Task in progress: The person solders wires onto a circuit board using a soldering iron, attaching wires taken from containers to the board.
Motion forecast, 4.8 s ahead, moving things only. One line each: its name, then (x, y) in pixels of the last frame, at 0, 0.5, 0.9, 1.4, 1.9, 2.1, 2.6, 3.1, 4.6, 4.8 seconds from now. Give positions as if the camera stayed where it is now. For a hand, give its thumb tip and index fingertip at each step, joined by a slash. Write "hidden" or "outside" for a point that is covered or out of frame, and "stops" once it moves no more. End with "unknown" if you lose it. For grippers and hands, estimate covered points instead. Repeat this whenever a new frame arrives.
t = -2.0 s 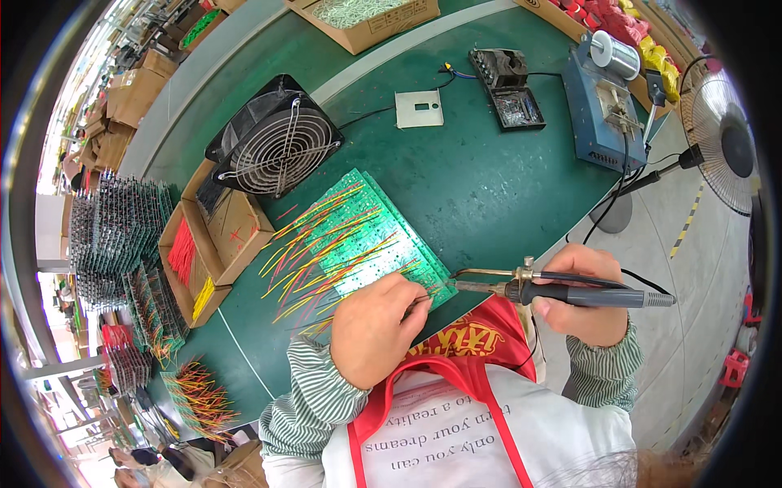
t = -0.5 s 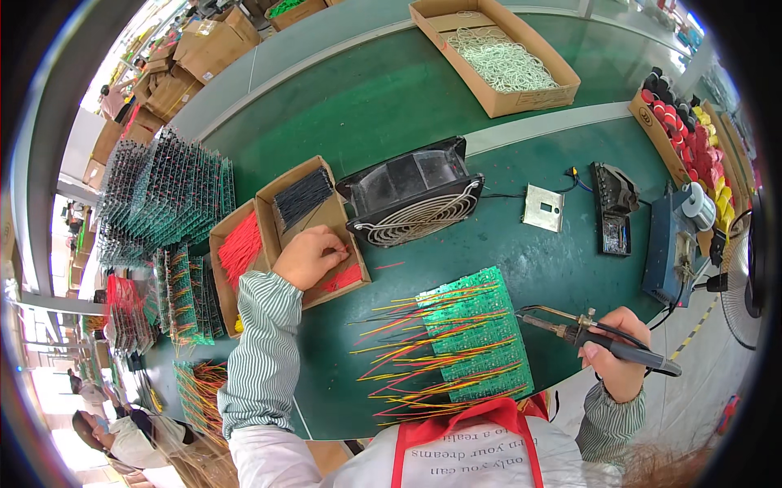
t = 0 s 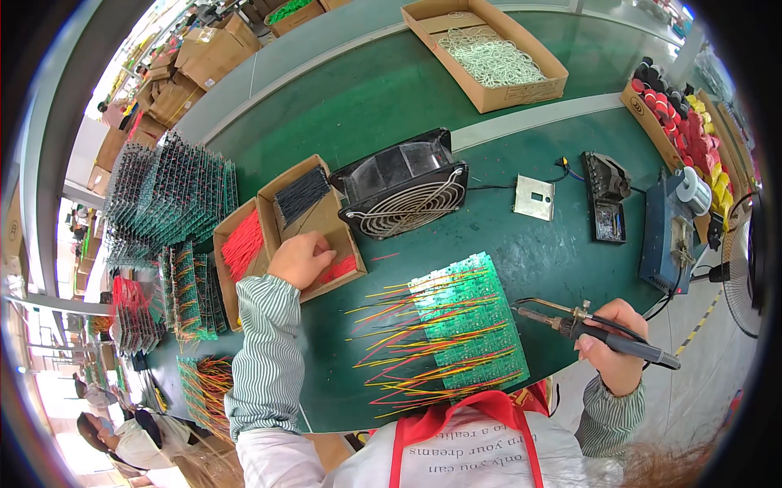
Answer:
soldering iron with grey handle: (596, 335) (595, 337) (595, 338) (595, 337) (596, 338) (596, 337) (594, 333) (593, 331) (558, 323) (544, 323)
bunch of short red wires: (338, 267) (338, 267) (346, 262) (343, 260) (337, 248) (333, 245) (323, 234) (321, 236) (425, 303) (420, 301)
left hand: (333, 256)/(324, 256) (342, 259)/(337, 257) (342, 264)/(340, 260) (343, 263)/(339, 259) (336, 251)/(328, 246) (333, 249)/(330, 247) (328, 236)/(326, 219) (322, 241)/(324, 238) (412, 305)/(406, 299) (413, 309)/(407, 304)
right hand: (581, 340)/(592, 327) (579, 342)/(590, 329) (578, 343)/(589, 329) (579, 343)/(589, 329) (579, 344)/(590, 330) (581, 343)/(591, 330) (580, 339)/(589, 325) (579, 336)/(588, 322) (530, 328)/(538, 309) (513, 328)/(521, 311)

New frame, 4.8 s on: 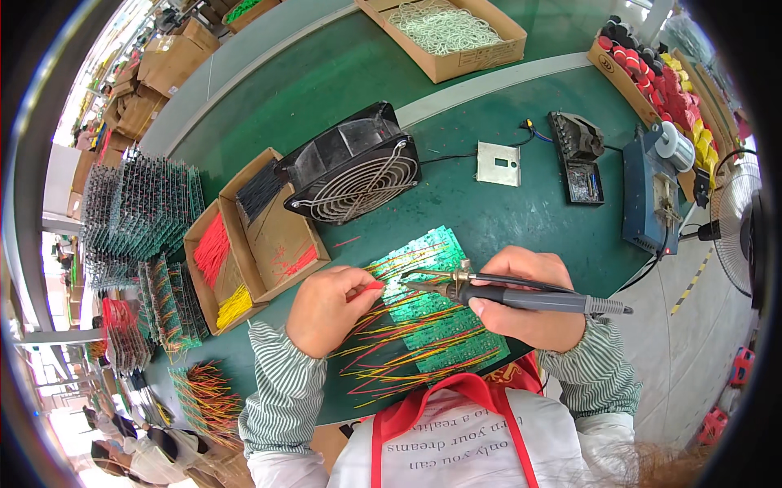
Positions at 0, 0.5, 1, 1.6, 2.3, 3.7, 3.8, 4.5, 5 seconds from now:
soldering iron with grey handle: (513, 298) (497, 294) (513, 290) (518, 286) (538, 280) (564, 273) (559, 273) (567, 280) (526, 325)
bunch of short red wires: (373, 285) (371, 286) (349, 284) (389, 278) (411, 268) (430, 258) (430, 257) (428, 258) (380, 316)
left hand: (378, 293)/(372, 288) (376, 292)/(372, 286) (364, 285)/(359, 282) (396, 281)/(391, 281) (416, 273)/(407, 269) (429, 262)/(422, 256) (434, 263)/(428, 257) (429, 263)/(423, 256) (388, 320)/(382, 312)
right hand: (478, 305)/(486, 286) (460, 302)/(469, 285) (480, 298)/(487, 280) (484, 292)/(491, 278) (510, 284)/(517, 270) (535, 280)/(541, 263) (532, 279)/(538, 263) (540, 285)/(545, 268) (498, 332)/(508, 315)

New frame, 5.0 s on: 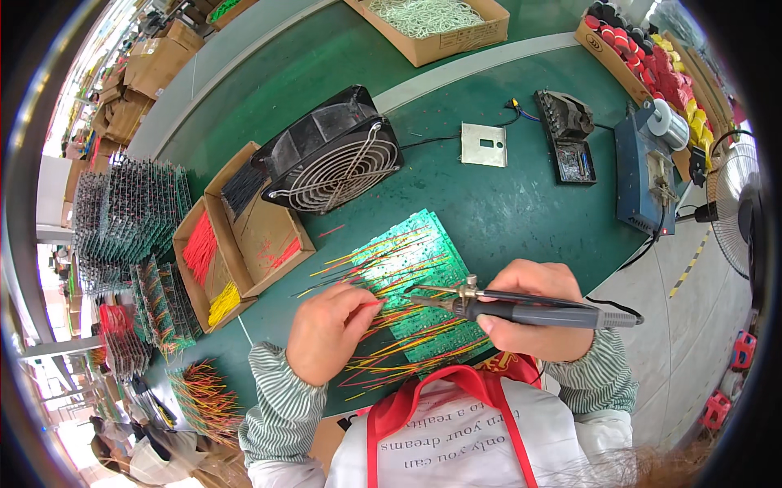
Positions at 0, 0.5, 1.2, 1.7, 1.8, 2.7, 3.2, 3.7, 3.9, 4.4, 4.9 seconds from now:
soldering iron with grey handle: (516, 311) (498, 309) (523, 302) (522, 301) (527, 300) (548, 302) (553, 300) (544, 294) (540, 294) (555, 291) (560, 286)
bunch of short red wires: (365, 306) (364, 306) (384, 299) (388, 295) (387, 295) (294, 303) (368, 298) (403, 282) (403, 284) (402, 281) (425, 272)
left hand: (374, 309)/(368, 302) (373, 309)/(368, 303) (385, 303)/(381, 298) (394, 298)/(387, 294) (393, 299)/(385, 295) (292, 306)/(293, 301) (356, 298)/(354, 286) (412, 286)/(403, 282) (410, 287)/(401, 284) (406, 285)/(397, 283) (431, 276)/(423, 272)
right hand: (486, 319)/(496, 301) (464, 319)/(472, 300) (492, 310)/(501, 294) (489, 307)/(499, 293) (494, 306)/(505, 291) (517, 307)/(525, 292) (523, 305)/(531, 288) (514, 299)/(524, 286) (510, 299)/(519, 286) (525, 296)/(533, 282) (533, 292)/(540, 275)

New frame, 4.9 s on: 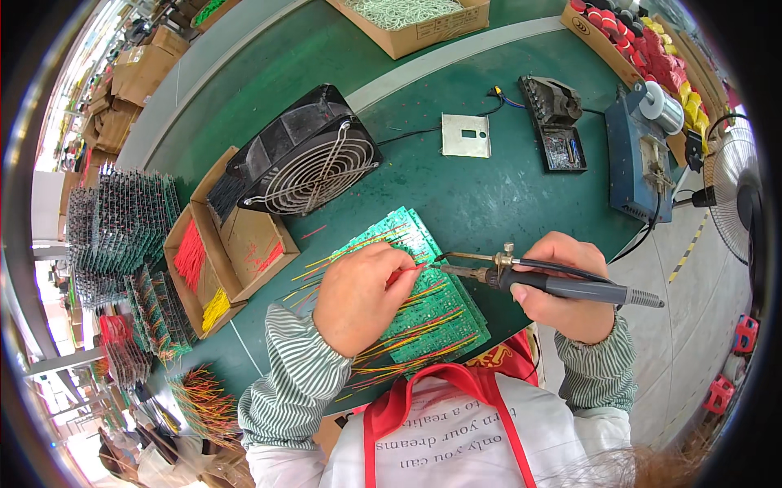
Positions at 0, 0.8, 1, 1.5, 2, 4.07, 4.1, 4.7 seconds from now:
soldering iron with grey handle: (547, 283) (524, 338) (504, 342) (499, 338) (524, 334) (561, 314) (561, 315) (562, 344)
bunch of short red wires: (407, 271) (368, 331) (364, 331) (364, 332) (385, 322) (429, 298) (429, 298) (396, 329)
left hand: (413, 276)/(404, 271) (374, 333)/(369, 327) (373, 333)/(367, 329) (372, 335)/(365, 330) (390, 326)/(384, 322) (431, 302)/(424, 298) (431, 302)/(424, 298) (398, 332)/(393, 327)
right hand: (518, 290)/(526, 272) (493, 348)/(503, 331) (470, 355)/(478, 336) (466, 348)/(474, 330) (489, 339)/(500, 323) (532, 319)/(543, 307) (531, 318)/(542, 306) (529, 350)/(542, 335)

